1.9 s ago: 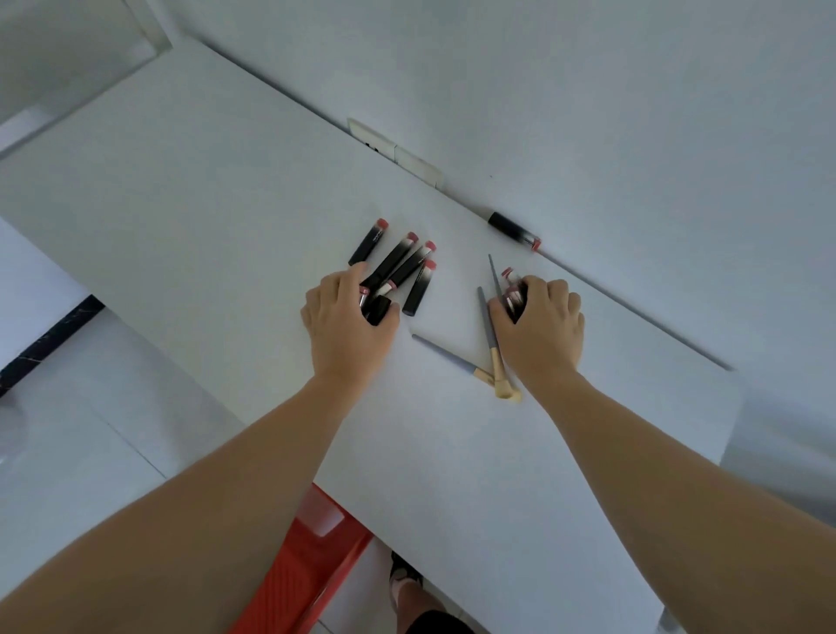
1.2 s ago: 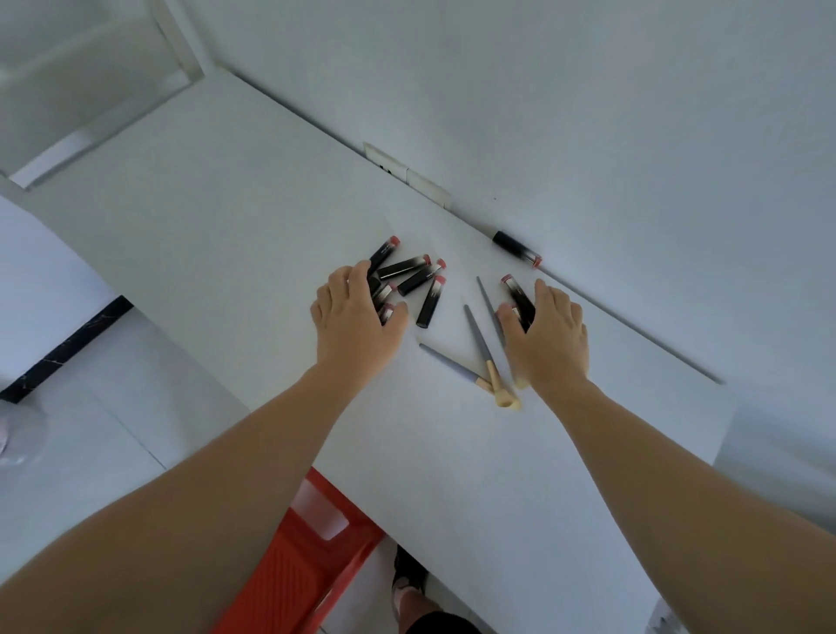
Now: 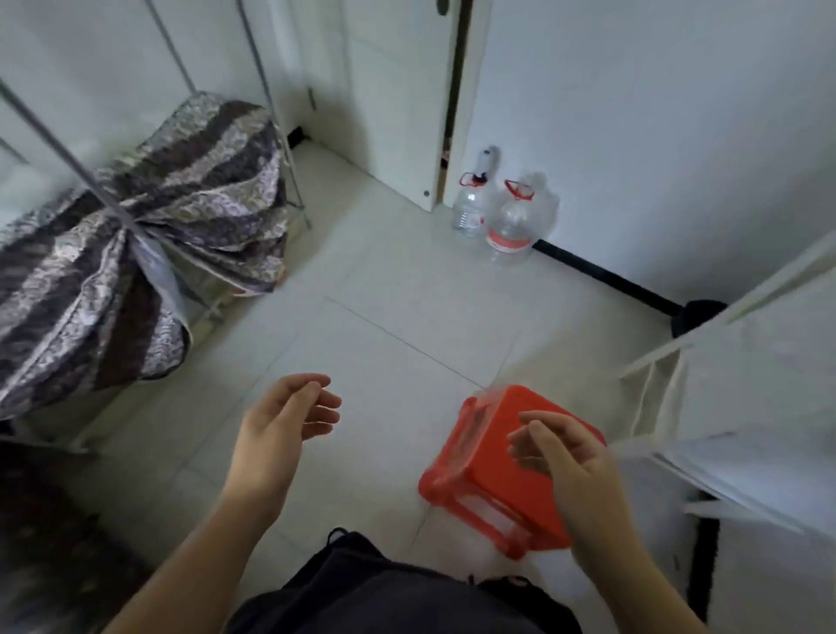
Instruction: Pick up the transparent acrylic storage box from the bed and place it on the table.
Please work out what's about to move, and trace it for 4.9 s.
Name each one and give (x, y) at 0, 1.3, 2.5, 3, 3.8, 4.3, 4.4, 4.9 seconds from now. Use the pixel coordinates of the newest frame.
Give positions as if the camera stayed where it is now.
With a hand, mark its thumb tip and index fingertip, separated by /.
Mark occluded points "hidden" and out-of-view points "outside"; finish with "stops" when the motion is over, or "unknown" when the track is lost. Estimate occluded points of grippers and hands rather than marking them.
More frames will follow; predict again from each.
bundle of long clear acrylic trays: hidden outside outside outside outside outside outside (164, 336)
long clear acrylic tray: hidden outside outside outside outside outside outside (26, 550)
clear acrylic side panel: hidden hidden outside outside outside (56, 271) (93, 293) (291, 483)
clear acrylic side panel: hidden hidden (5, 315) outside outside (37, 319) (66, 350) (240, 552)
left hand: (312, 390)/(332, 384) outside outside outside outside outside outside (169, 395)/(187, 370)
right hand: (532, 427)/(518, 423) (24, 323)/(14, 329) outside/(11, 308) outside outside (18, 287)/(44, 300) (48, 318)/(76, 335) (227, 521)/(255, 541)

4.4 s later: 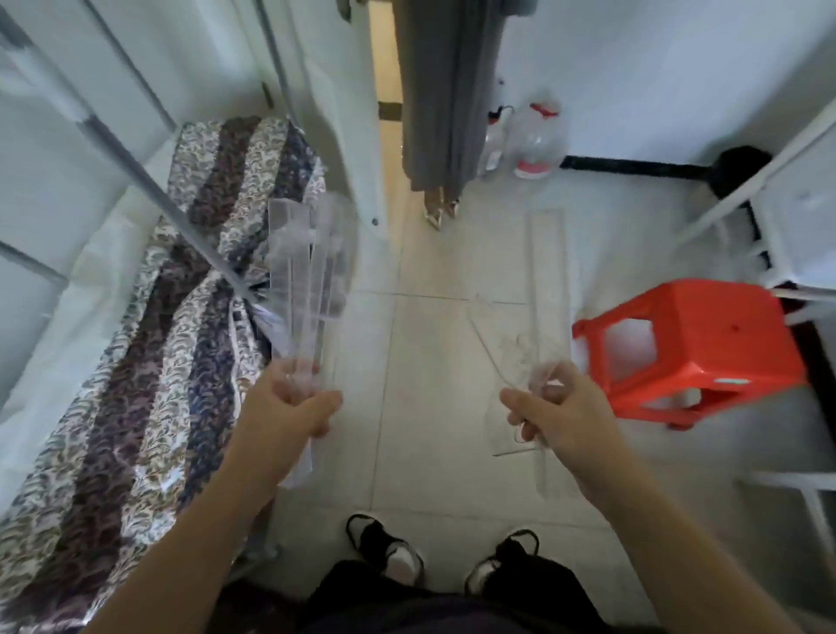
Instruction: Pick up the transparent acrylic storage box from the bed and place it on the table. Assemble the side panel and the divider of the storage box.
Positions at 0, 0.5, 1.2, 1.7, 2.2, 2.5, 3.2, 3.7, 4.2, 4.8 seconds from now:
bundle of long clear acrylic trays: (306, 324) (750, 325) outside outside outside outside outside outside outside outside
long clear acrylic tray: (553, 342) outside outside outside outside outside outside outside outside outside
clear acrylic side panel: (503, 346) outside outside outside outside outside outside outside outside outside
clear acrylic side panel: (517, 416) outside outside outside outside outside outside outside stops
left hand: (338, 398)/(324, 374) (712, 388)/(696, 360) outside outside outside outside outside outside outside outside
right hand: (501, 391)/(529, 394) outside outside outside outside outside outside outside outside outside

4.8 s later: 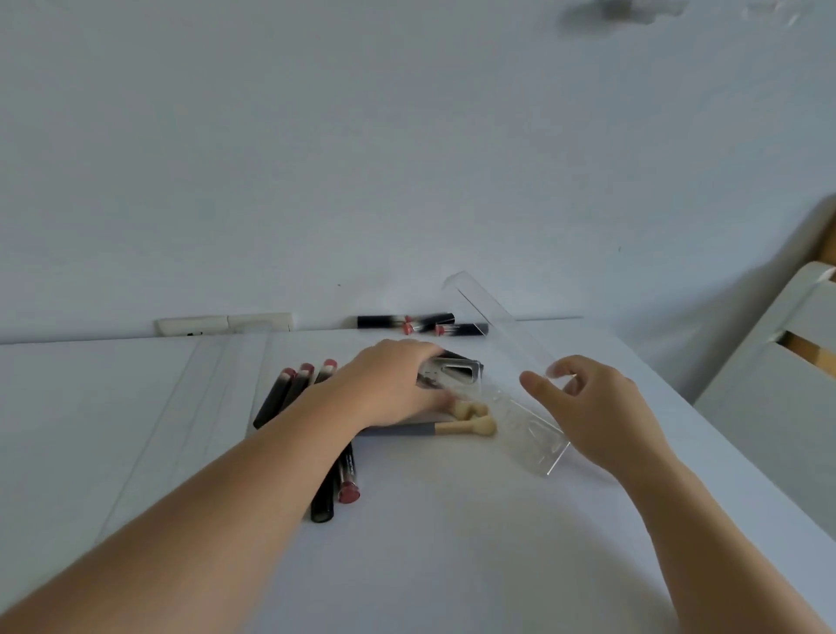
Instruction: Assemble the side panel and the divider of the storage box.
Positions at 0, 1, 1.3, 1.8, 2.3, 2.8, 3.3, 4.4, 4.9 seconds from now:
long clear acrylic tray: (516, 340) (463, 336) (439, 326) (409, 322) (363, 346) (370, 332) (378, 345) (377, 327) (377, 321)
clear acrylic side panel: (451, 374) (352, 302) (319, 315) (278, 316) (266, 321) (277, 318) (279, 332) (251, 406) (251, 403)
makeup brush with grey handle: (425, 427) (425, 427) (425, 427) (425, 427) (425, 427) (425, 427) (425, 427) (425, 427) (439, 409)
left hand: (462, 399)/(448, 348) (351, 313)/(363, 291) (321, 337)/(329, 293) (254, 280)/(307, 315) (257, 289)/(293, 333) (271, 297)/(300, 343) (281, 302)/(303, 344) (261, 311)/(272, 350) (253, 308)/(265, 347)
right hand: (527, 371)/(545, 377) (494, 385)/(504, 354) (465, 373)/(481, 375) (437, 372)/(481, 382) (396, 369)/(398, 338) (405, 357)/(404, 326) (411, 369)/(406, 333) (493, 448)/(509, 412) (493, 424)/(555, 404)

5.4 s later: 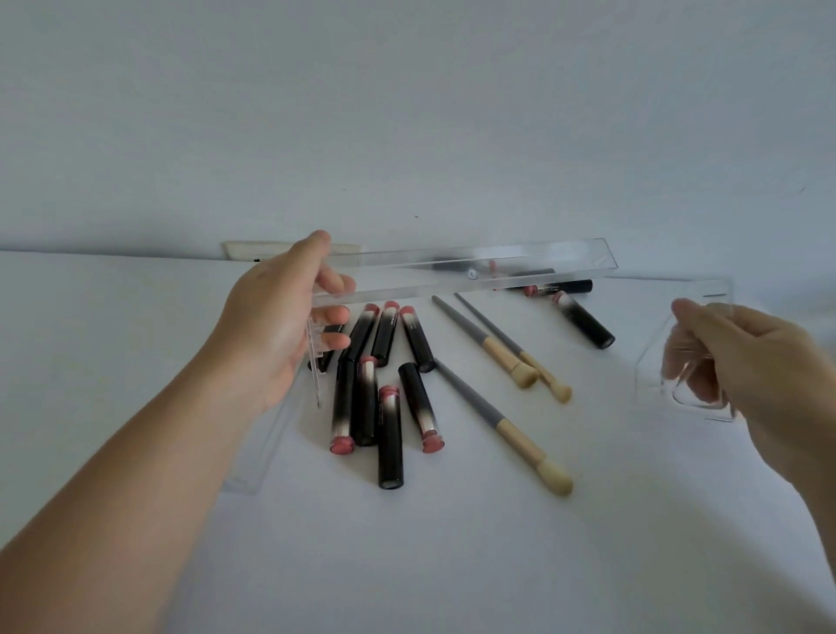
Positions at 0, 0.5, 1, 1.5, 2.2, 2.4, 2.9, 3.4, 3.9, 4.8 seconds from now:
long clear acrylic tray: (464, 268) (473, 258) (487, 264) (510, 290) (501, 281) (506, 292) (511, 286) (510, 291) (510, 289) (487, 322)
clear acrylic side panel: (315, 348) (322, 346) (332, 352) (337, 371) (329, 363) (334, 369) (339, 368) (339, 369) (340, 357) (312, 398)
clear acrylic side panel: (688, 350) (672, 333) (689, 321) (699, 344) (710, 356) (710, 354) (706, 353) (709, 356) (689, 354) (668, 403)
left hand: (327, 238)/(335, 286) (325, 229)/(337, 281) (336, 231)/(344, 285) (352, 238)/(363, 297) (343, 234)/(354, 294) (350, 237)/(358, 302) (351, 236)/(358, 296) (353, 238)/(361, 301) (358, 235)/(387, 260) (325, 298)/(373, 284)
right hand: (688, 295)/(662, 342) (681, 298)/(669, 304) (659, 327)/(676, 329) (663, 344)/(651, 300) (703, 264)/(643, 289) (720, 264)/(639, 294) (732, 266)/(630, 293) (714, 269)/(636, 288) (688, 293)/(642, 298) (607, 320)/(607, 302)

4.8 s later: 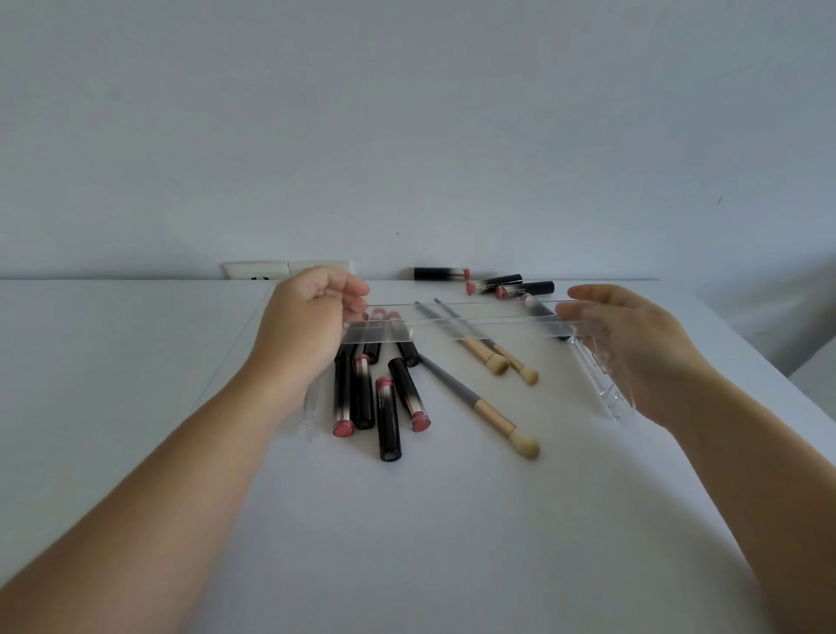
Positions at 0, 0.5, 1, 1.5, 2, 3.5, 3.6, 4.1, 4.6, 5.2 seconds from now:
bundle of long clear acrylic trays: (242, 359) (242, 359) (242, 359) (224, 393) (203, 402) hidden hidden hidden (174, 393) (174, 393)
long clear acrylic tray: (464, 322) (444, 323) (439, 322) (437, 323) (431, 323) (454, 310) stops
clear acrylic side panel: (317, 386) (302, 391) (302, 391) (302, 391) (302, 391) (302, 391) (302, 391) (302, 391) hidden hidden
long clear acrylic divider tray: hidden (265, 391) (265, 391) (261, 380) (254, 362) (509, 295) (515, 296) (470, 317) (466, 338) (466, 339)
left hand: (322, 306)/(364, 291) (268, 300)/(282, 298) (302, 348)/(273, 330) (296, 370)/(266, 337) (273, 339)/(305, 318) (459, 330)/(479, 270) (462, 332)/(481, 270) (392, 342)/(380, 297) (397, 369)/(387, 331) (396, 368)/(372, 300)
right hand: (564, 313)/(563, 299) (562, 300)/(556, 283) (506, 325)/(500, 301) (502, 327)/(497, 297) (502, 327)/(497, 298) (589, 302)/(579, 226) (566, 321)/(568, 252) (568, 343)/(560, 307) (553, 359)/(546, 306) (548, 363)/(543, 310)

